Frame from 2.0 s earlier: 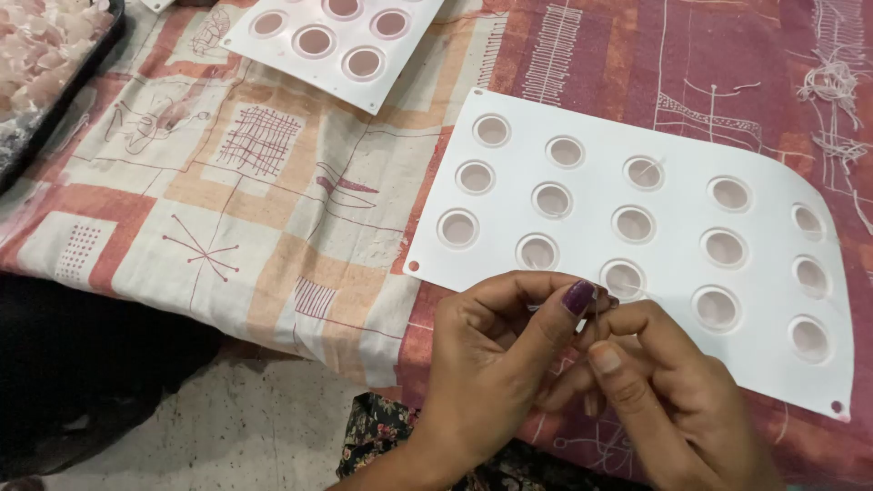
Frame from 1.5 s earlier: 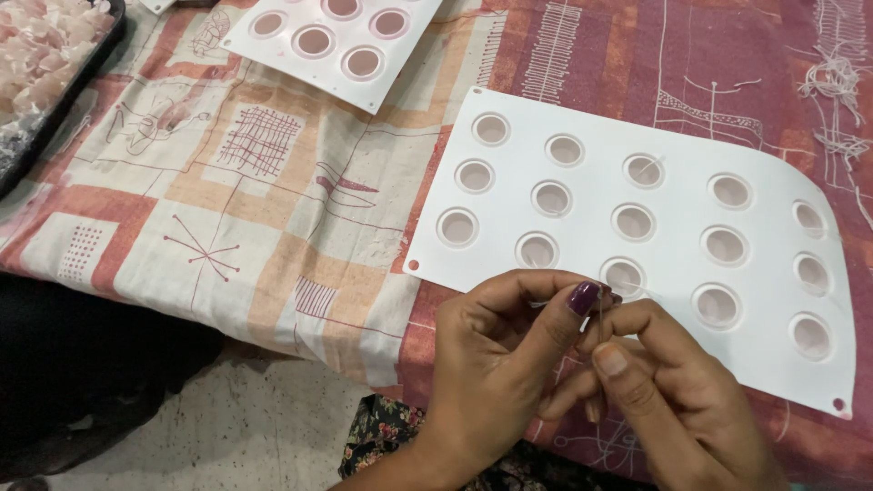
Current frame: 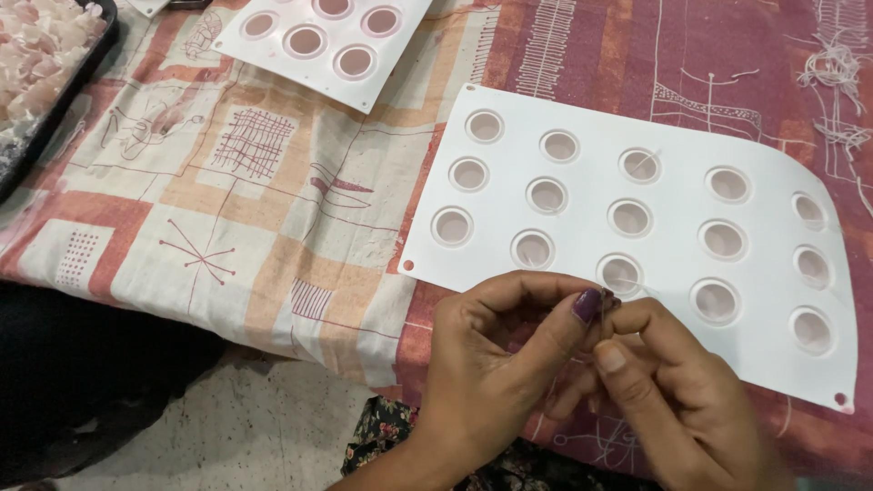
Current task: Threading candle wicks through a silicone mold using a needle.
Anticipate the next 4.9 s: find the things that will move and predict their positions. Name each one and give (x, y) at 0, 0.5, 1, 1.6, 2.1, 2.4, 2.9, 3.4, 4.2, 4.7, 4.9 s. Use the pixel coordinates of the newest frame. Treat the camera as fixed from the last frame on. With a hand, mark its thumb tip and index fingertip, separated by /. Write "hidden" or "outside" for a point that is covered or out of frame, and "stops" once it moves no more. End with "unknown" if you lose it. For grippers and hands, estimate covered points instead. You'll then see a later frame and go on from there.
short white wick: (597, 314) (589, 319) (588, 314) (585, 313) (613, 295) (605, 297) (625, 288) (591, 303) (603, 296) stops
left hand: (585, 307)/(597, 297) (579, 303)/(598, 298) (577, 300)/(602, 293) (571, 297)/(591, 290) (575, 311)/(566, 271) (584, 320)/(575, 291) (580, 316)/(567, 294) (598, 325)/(591, 296) (579, 336)/(573, 305) (602, 337)/(577, 271) (585, 325)/(584, 296)
right hand: (609, 354)/(575, 351) (605, 352)/(583, 343) (603, 349)/(584, 336) (599, 347)/(582, 327) (603, 352)/(598, 333) (603, 352)/(596, 331) (616, 350)/(606, 332) (610, 359)/(598, 344) (611, 354)/(603, 336) (620, 348)/(610, 330) (615, 353)/(606, 336)

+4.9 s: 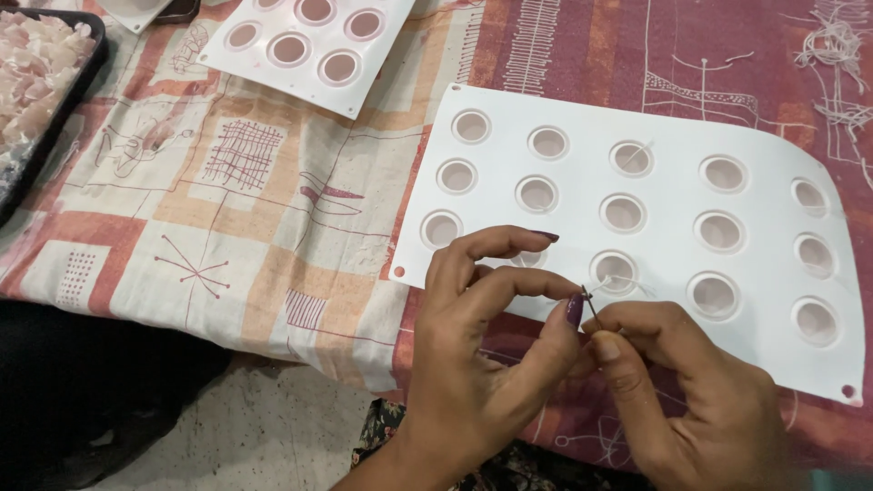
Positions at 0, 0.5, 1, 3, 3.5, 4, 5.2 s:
white silicone mold with wicks: (623, 218) (623, 218) (623, 218) (616, 236) (626, 273) (615, 273) (641, 259)
long metal needle: (592, 308) (585, 304) (591, 322) hidden (656, 211) (613, 218) hidden
short white wick: (591, 289) (587, 292) (578, 322) hidden hidden hidden hidden
left hand: (567, 322)/(566, 292) (565, 329)/(552, 308) (556, 301)/(583, 240) (544, 139)/(545, 104) (546, 320)/(564, 305) (551, 326)/(556, 308) (551, 180)/(528, 159)

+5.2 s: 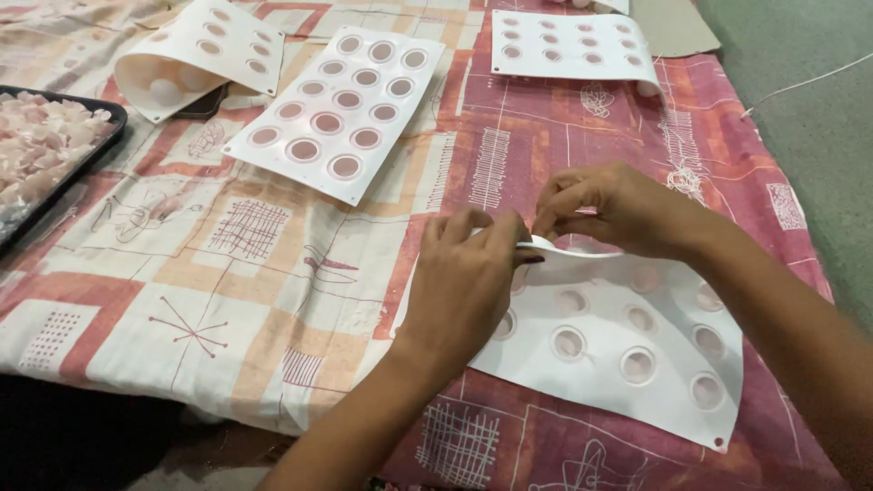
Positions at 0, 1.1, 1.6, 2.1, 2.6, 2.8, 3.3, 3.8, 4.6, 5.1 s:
white silicone mold with wicks: (587, 316) (586, 318) (588, 316) (578, 315) (572, 314) (572, 315) (571, 297) stops
long metal needle: hidden hidden (530, 300) (561, 335) (604, 283) (623, 270) (621, 277) (614, 307) (608, 308) (605, 307)
short white wick: hidden hidden hidden (524, 302) (529, 308) (548, 301) (570, 303) (554, 318) (566, 320) (563, 321)
left hand: (532, 253)/(518, 238) (525, 240)/(507, 239) (530, 240)/(508, 243) (522, 238)/(506, 234) (522, 238)/(508, 234) (514, 237)/(486, 190) (560, 344)/(538, 287) (566, 335)/(557, 316) (558, 340)/(553, 328) (556, 349)/(552, 337)
right hand: (555, 232)/(539, 230) (535, 280)/(524, 260) (538, 338)/(551, 329) (579, 372)/(593, 375) (662, 270)/(663, 261) (686, 249)/(677, 245) (686, 252)/(659, 257) (666, 293)/(645, 292) (671, 295)/(648, 293) (657, 295)/(627, 290)

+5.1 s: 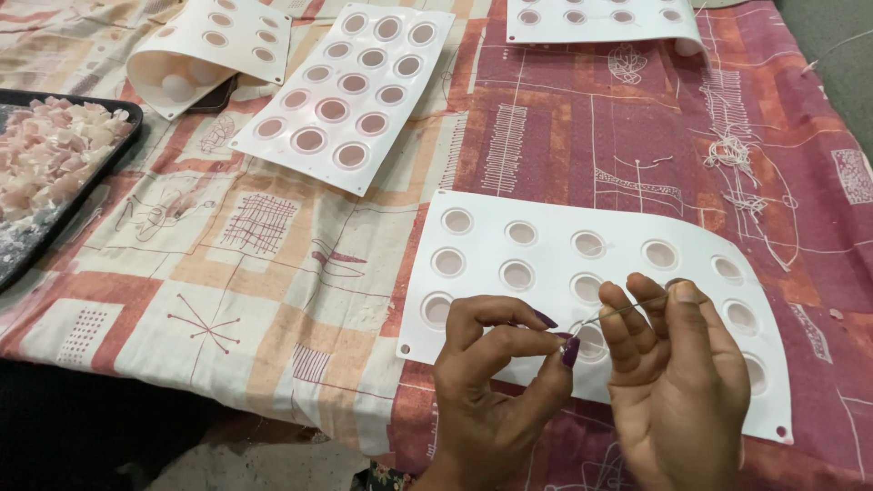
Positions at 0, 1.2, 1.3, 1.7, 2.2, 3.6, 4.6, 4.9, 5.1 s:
long metal needle: (630, 307) (616, 322) (619, 322) hidden hidden hidden hidden hidden hidden
short white wick: (574, 331) (563, 329) (566, 330) (577, 339) (594, 351) (612, 359) (624, 400) (627, 381) (622, 383)
left hand: (567, 363)/(561, 350) (555, 353)/(542, 358) (553, 353)/(541, 355) (576, 383)/(567, 381) (596, 395)/(598, 386) (602, 372)/(603, 340) (617, 408)/(617, 341) (617, 405)/(615, 365) (610, 400)/(616, 367)
right hand: (691, 294)/(656, 287) (684, 316)/(646, 310) (704, 317)/(666, 311) (661, 390)/(675, 347) (622, 395)/(604, 354) (628, 380)/(619, 373) (638, 405)/(626, 385) (642, 391)/(634, 380) (637, 382)/(640, 377)

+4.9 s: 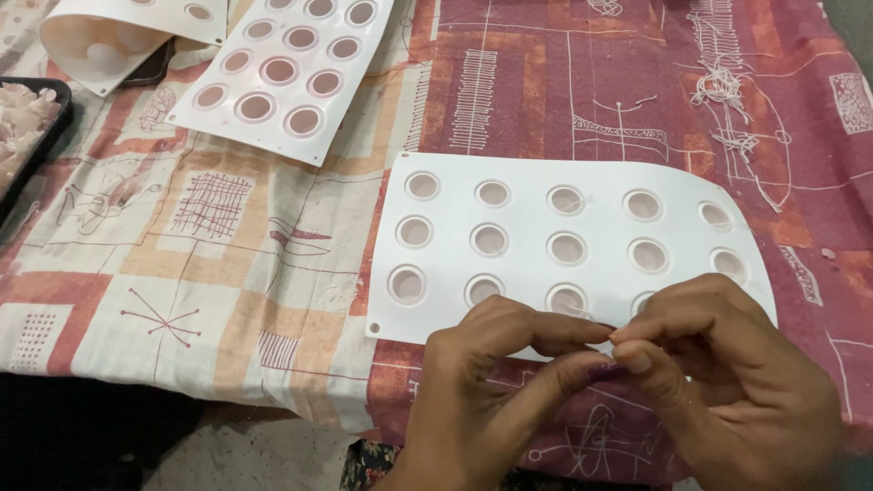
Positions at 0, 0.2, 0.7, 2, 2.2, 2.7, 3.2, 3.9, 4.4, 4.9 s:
long metal needle: hidden hidden (697, 361) (596, 349) (597, 350) (585, 349) (561, 277) (586, 135) (555, 93) (533, 63)
short white wick: (612, 342) (608, 345) (600, 331) (570, 323) (570, 324) (562, 321) (541, 249) (540, 59) (514, 30) (521, 45)
left hand: (601, 371)/(599, 327) (594, 365)/(600, 329) (573, 354)/(588, 329) (551, 345)/(560, 320) (551, 345)/(560, 321) (544, 337)/(552, 316) (526, 263)/(537, 248) (522, 72)/(533, 84) (500, 37)/(508, 52) (507, 50)/(517, 61)
right hand: (630, 351)/(622, 339) (625, 341)/(629, 335) (749, 338)/(716, 330) (619, 388)/(608, 359) (624, 391)/(607, 362) (610, 394)/(596, 357) (581, 324)/(577, 286) (571, 121)/(566, 119) (572, 53)/(567, 53) (547, 90)/(542, 90)

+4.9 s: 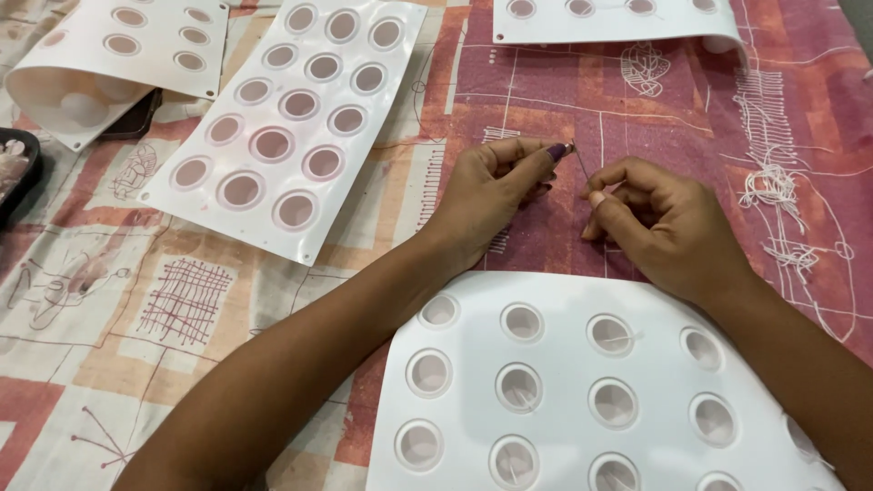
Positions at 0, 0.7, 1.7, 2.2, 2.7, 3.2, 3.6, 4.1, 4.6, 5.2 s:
left hand: (554, 153)/(563, 162) (557, 158)/(567, 161) (561, 158)/(567, 166) (555, 158)/(564, 169) (557, 157)/(568, 165) (555, 158)/(570, 160) (532, 137)/(553, 122) (556, 155)/(557, 162) (548, 157)/(551, 165) (562, 152)/(574, 132)

